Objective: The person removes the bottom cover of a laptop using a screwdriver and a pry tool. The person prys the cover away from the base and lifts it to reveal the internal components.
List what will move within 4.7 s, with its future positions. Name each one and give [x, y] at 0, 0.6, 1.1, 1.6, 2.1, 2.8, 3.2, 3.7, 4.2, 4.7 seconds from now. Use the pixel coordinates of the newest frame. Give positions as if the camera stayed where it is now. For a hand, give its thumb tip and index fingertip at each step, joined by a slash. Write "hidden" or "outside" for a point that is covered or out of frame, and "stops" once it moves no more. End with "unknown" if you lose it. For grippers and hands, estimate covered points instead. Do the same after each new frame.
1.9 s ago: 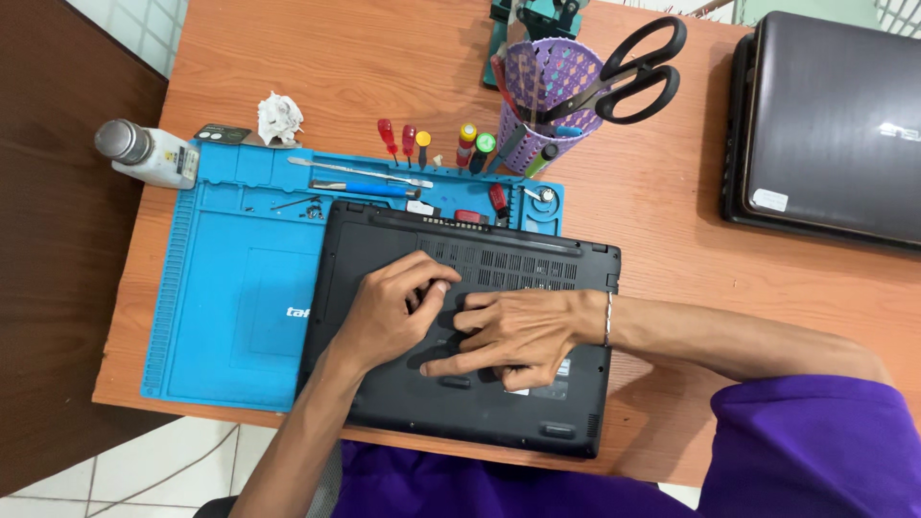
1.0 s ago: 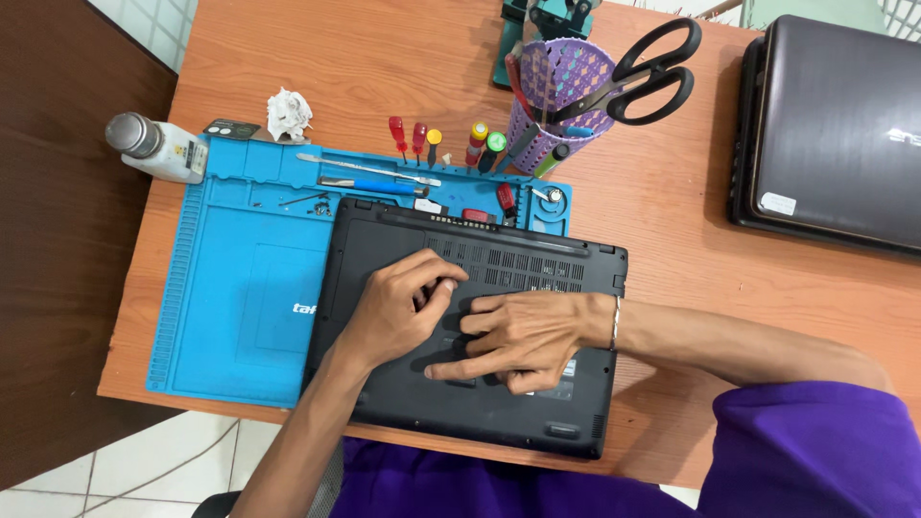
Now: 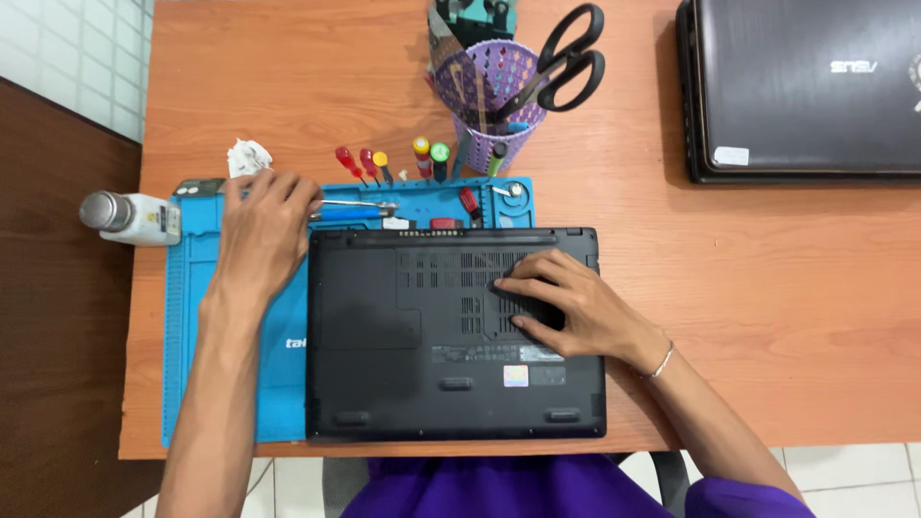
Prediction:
metal pry tool: [328, 203] [421, 344] [439, 357] [441, 374] [455, 381] [432, 355] [438, 359] [425, 305] [431, 284] [433, 333]
left hand: [313, 204]/[316, 199] [378, 372]/[401, 342] [393, 396]/[413, 365] [425, 397]/[422, 379] [440, 405]/[440, 384] [423, 364]/[416, 357] [432, 369]/[425, 360] [422, 306]/[411, 300] [428, 286]/[423, 281] [434, 337]/[422, 339]
right hand: [517, 323]/[500, 287] [521, 322]/[509, 285] [520, 322]/[508, 287] [518, 332]/[507, 288] [515, 339]/[503, 292] [508, 339]/[502, 291] [493, 332]/[498, 282] stops

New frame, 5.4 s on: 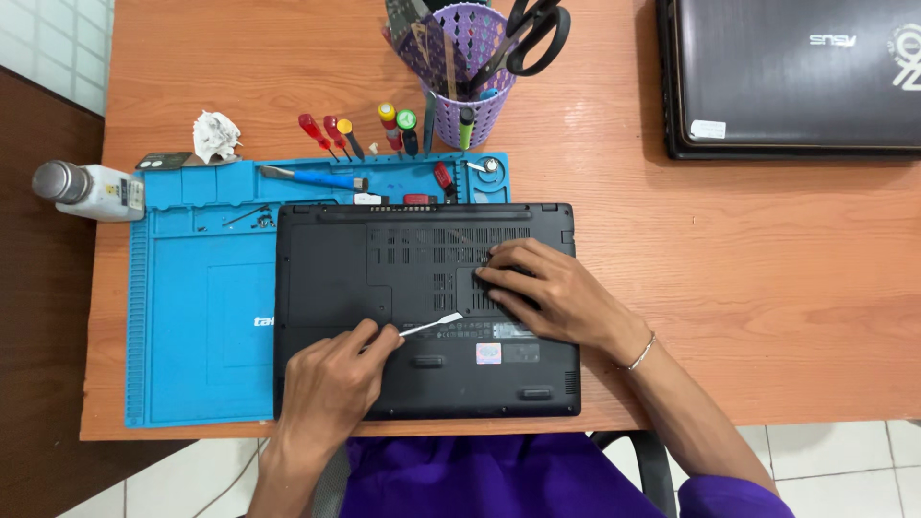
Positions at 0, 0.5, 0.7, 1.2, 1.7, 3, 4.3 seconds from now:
metal pry tool: [403, 332] [411, 349] [415, 323] [415, 358] [422, 354] [437, 345] [275, 190]
left hand: [392, 344]/[385, 340] [400, 363]/[400, 353] [378, 340]/[394, 329] [410, 369]/[403, 363] [410, 374]/[409, 353] [422, 369]/[426, 348] [271, 193]/[272, 189]
right hand: [495, 297]/[482, 273] [503, 291]/[483, 270] [503, 287]/[483, 268] [509, 285]/[485, 268] [515, 286]/[486, 266] [515, 281]/[489, 263] [505, 323]/[484, 260]

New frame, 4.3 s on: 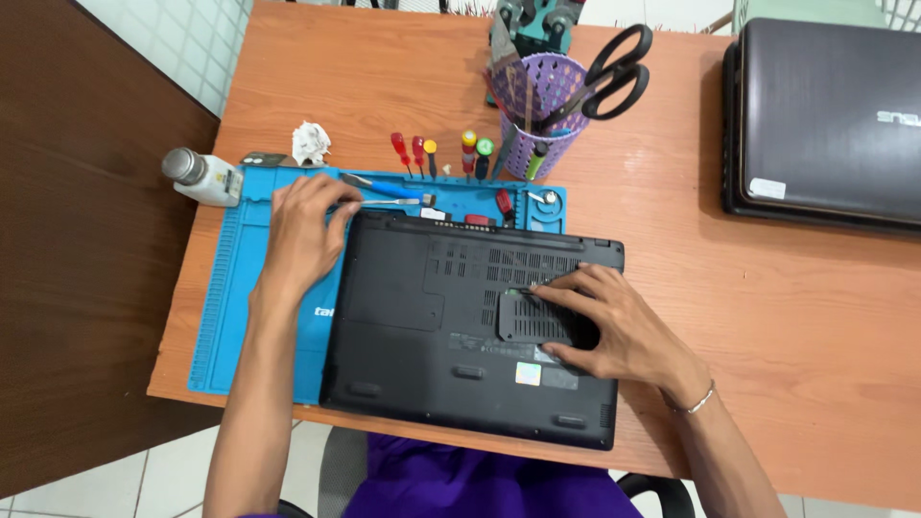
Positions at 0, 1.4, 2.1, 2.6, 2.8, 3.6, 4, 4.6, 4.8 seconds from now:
small vented RAM cover: [540, 318] [542, 294] [548, 288] [596, 297] [648, 311] [785, 341] [807, 339] [825, 346] [825, 346]
left hand: [357, 205]/[358, 202] [517, 314]/[516, 289] [517, 285]/[523, 256] [584, 329]/[579, 265] [638, 341]/[633, 280] [777, 366]/[783, 304] [730, 353]/[747, 312] [441, 306]/[432, 273] [392, 310]/[359, 271]
right hand: [551, 351]/[537, 289] [566, 300]/[555, 287] [586, 294]/[573, 261] [631, 337]/[629, 268] [677, 347]/[685, 282] [813, 369]/[855, 337] [835, 360]/[876, 331] [588, 350]/[620, 284] [576, 342]/[618, 283]

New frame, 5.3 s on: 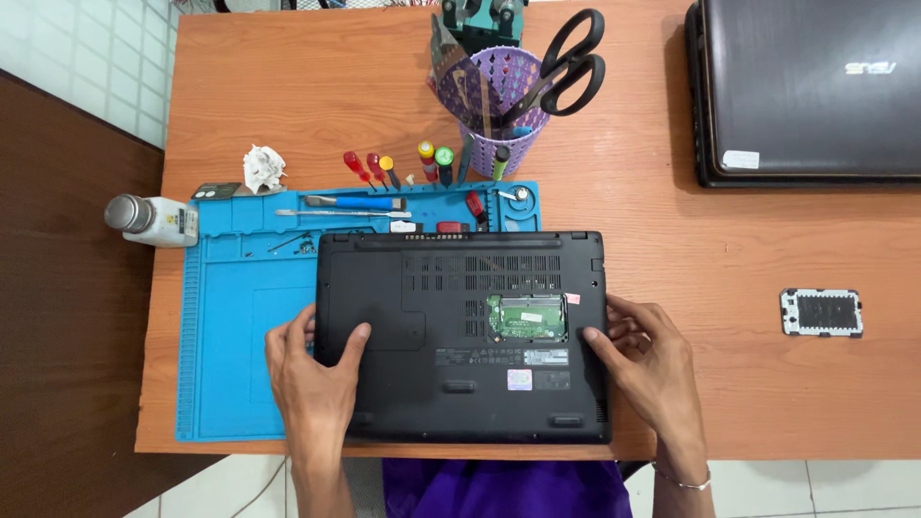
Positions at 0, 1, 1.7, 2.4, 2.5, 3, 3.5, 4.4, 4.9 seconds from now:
metal pry tool: [343, 213] [343, 213] [343, 213] [334, 218] [333, 220] [311, 349] [378, 410] [417, 435] [439, 427]
left hand: [368, 330]/[313, 309] [315, 342]/[303, 309] [417, 352]/[383, 299] [321, 221]/[316, 215] [319, 221]/[314, 218] [304, 376]/[307, 357] [390, 436]/[385, 409] [450, 462]/[432, 435] [468, 446]/[452, 430]
right hand: [589, 335]/[605, 299] [608, 323]/[610, 300] [485, 351]/[485, 302] [434, 353]/[424, 331] [433, 354]/[425, 332] [433, 356]/[420, 327] [438, 360]/[419, 344] stops

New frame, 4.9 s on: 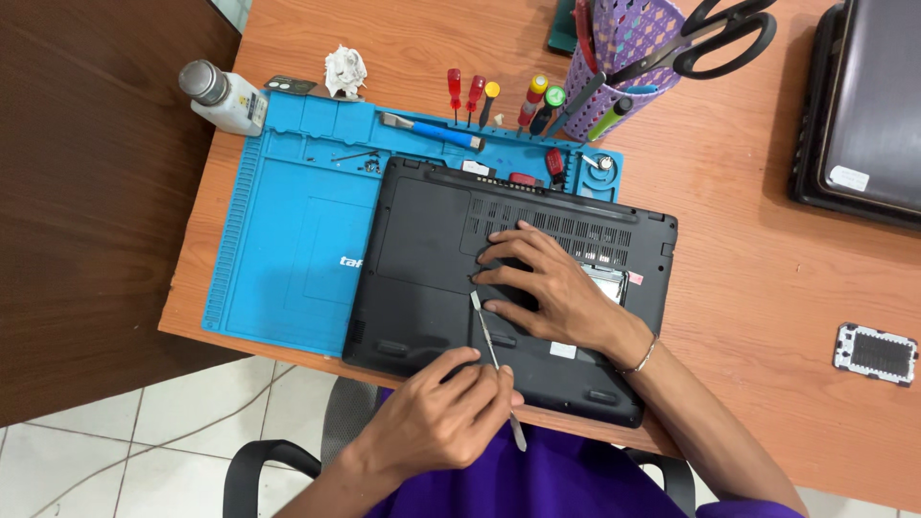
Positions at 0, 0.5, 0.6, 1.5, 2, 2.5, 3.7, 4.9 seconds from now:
metal pry tool: [498, 370] [504, 359] [503, 358] [307, 235] [348, 208] [338, 222] stops
black hard drive cover: [423, 239] [423, 239] [423, 239] [425, 236] [461, 245] [585, 249] [846, 320] [836, 324]
left hand: [516, 396]/[502, 378] [520, 401]/[497, 385] [521, 403]/[499, 382] [313, 219]/[312, 244] [347, 207]/[330, 217] [545, 260]/[546, 238] [791, 349]/[795, 316] [390, 260]/[378, 234]
right hand: [493, 310]/[481, 283] [486, 297]/[473, 249] [485, 295]/[470, 249] [476, 284]/[466, 250] [522, 282]/[518, 246] [646, 298]/[651, 269] [903, 366]/outside [645, 309]/[666, 284]

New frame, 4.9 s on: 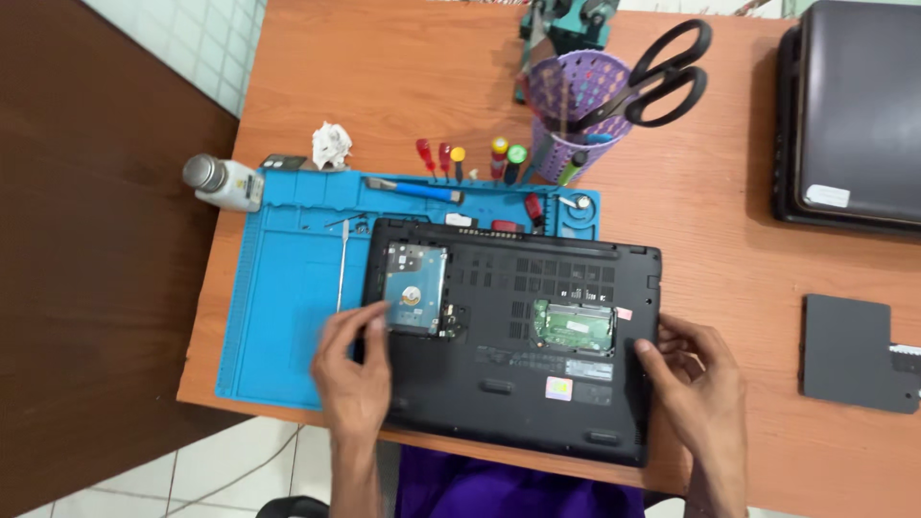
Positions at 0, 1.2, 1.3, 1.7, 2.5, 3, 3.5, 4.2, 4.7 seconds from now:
left hand: [390, 318]/[378, 294] [445, 451]/[438, 342] [444, 451]/[437, 341] [438, 349]/[439, 313] [431, 339]/[444, 322] [445, 323]/[442, 315] [447, 330]/[448, 313] [425, 321]/[445, 314] [436, 323]/[440, 318]
right hand: [644, 344]/[663, 317] [520, 453]/[522, 346] [520, 453]/[522, 348] [514, 423]/[521, 336] [483, 344]/[474, 308] [484, 344]/[474, 310] [483, 343]/[474, 309] [482, 343]/[472, 309] [482, 340]/[464, 300]

